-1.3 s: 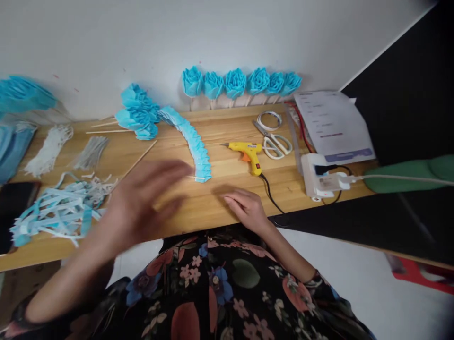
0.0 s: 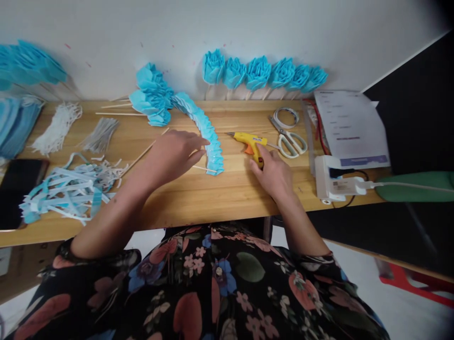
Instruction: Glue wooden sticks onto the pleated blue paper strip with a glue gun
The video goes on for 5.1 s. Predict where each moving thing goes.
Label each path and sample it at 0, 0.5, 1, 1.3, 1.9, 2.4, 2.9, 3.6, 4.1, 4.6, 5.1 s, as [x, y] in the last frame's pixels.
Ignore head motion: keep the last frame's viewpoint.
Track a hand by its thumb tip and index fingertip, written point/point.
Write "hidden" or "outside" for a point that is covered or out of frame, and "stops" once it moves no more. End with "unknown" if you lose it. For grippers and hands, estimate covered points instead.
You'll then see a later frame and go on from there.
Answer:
yellow hot glue gun: [250, 143] [265, 146] [263, 145] [261, 147] [263, 146] [291, 125] [254, 132] [246, 114] [242, 140] [236, 149] [234, 150]
thin wooden stick: [197, 167] [189, 164] [191, 168] [190, 175] [190, 166] [190, 164] [187, 163] [187, 158] [188, 163] stops
pleated blue paper strip: [206, 128] [206, 128] [205, 132] [207, 142] [207, 130] [207, 128] [207, 126] [206, 121] [207, 125] stops
left hand: [203, 150]/[207, 146] [191, 165]/[192, 165] [191, 165]/[190, 171] [191, 171]/[188, 178] [189, 162]/[188, 167] [189, 161]/[188, 166] [187, 159]/[186, 164] [186, 157]/[187, 161] [189, 161]/[187, 165] stops
right hand: [252, 160]/[258, 145] [265, 163]/[275, 152] [265, 159]/[272, 151] [263, 158]/[270, 152] [268, 159]/[269, 153] [279, 142]/[274, 138] [260, 148]/[256, 146] [250, 129]/[244, 127] [254, 146]/[245, 155] [246, 158]/[239, 162] [242, 160]/[236, 160]

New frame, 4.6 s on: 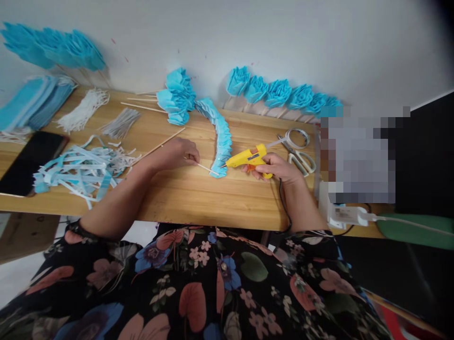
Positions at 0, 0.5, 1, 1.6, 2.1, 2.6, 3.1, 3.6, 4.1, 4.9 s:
yellow hot glue gun: [250, 159] [249, 159] [251, 158] [250, 158] [250, 160] [250, 160] [248, 159] [248, 159] [264, 141] [265, 151]
right hand: [255, 169]/[247, 172] [251, 170]/[244, 169] [252, 172]/[246, 171] [252, 171]/[243, 170] [253, 173]/[244, 170] [253, 175]/[243, 170] [252, 176]/[244, 170] [254, 174]/[244, 172] [263, 152]/[258, 152] [317, 129]/[308, 132]

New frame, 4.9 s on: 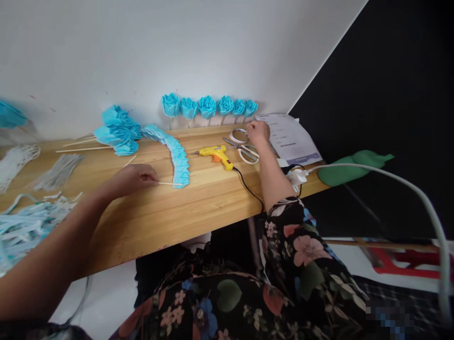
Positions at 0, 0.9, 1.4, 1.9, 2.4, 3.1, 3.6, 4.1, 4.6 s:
right hand: [250, 126]/[246, 130] [246, 116]/[248, 120] [249, 121]/[247, 124] [236, 121]/[238, 124] [236, 119]/[237, 120] [226, 121]/[227, 125] [221, 120]/[223, 124] [221, 120]/[224, 122] [228, 133]/[230, 141]

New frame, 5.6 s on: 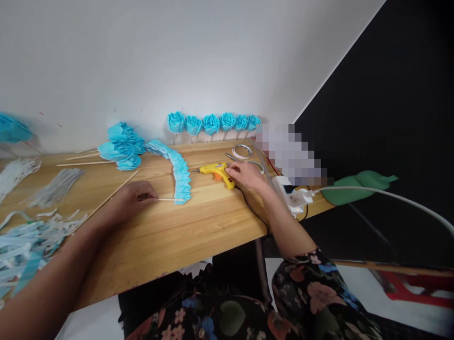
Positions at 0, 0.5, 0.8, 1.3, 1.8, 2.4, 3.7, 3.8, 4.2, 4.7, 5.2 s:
right hand: [228, 167]/[230, 171] [250, 129]/[253, 127] [252, 127]/[254, 126] [241, 129]/[243, 130] [228, 132]/[230, 138] [214, 138]/[218, 145] [187, 135]/[193, 146] [180, 135]/[187, 147] [176, 135]/[182, 147] [229, 168]/[231, 176] [226, 178]/[224, 173]

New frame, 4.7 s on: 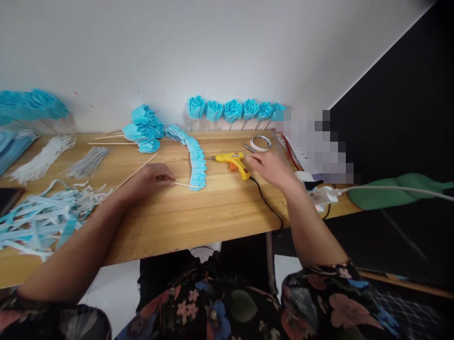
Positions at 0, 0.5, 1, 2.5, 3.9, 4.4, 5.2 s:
yellow hot glue gun: [233, 161] [236, 158] [242, 128] [220, 167] [222, 161] [221, 165] [221, 166]
right hand: [246, 158]/[247, 167] [242, 169]/[240, 164] [232, 138]/[233, 142] [223, 174]/[220, 179] [226, 170]/[224, 173] [225, 173]/[223, 177] [224, 174]/[223, 178]

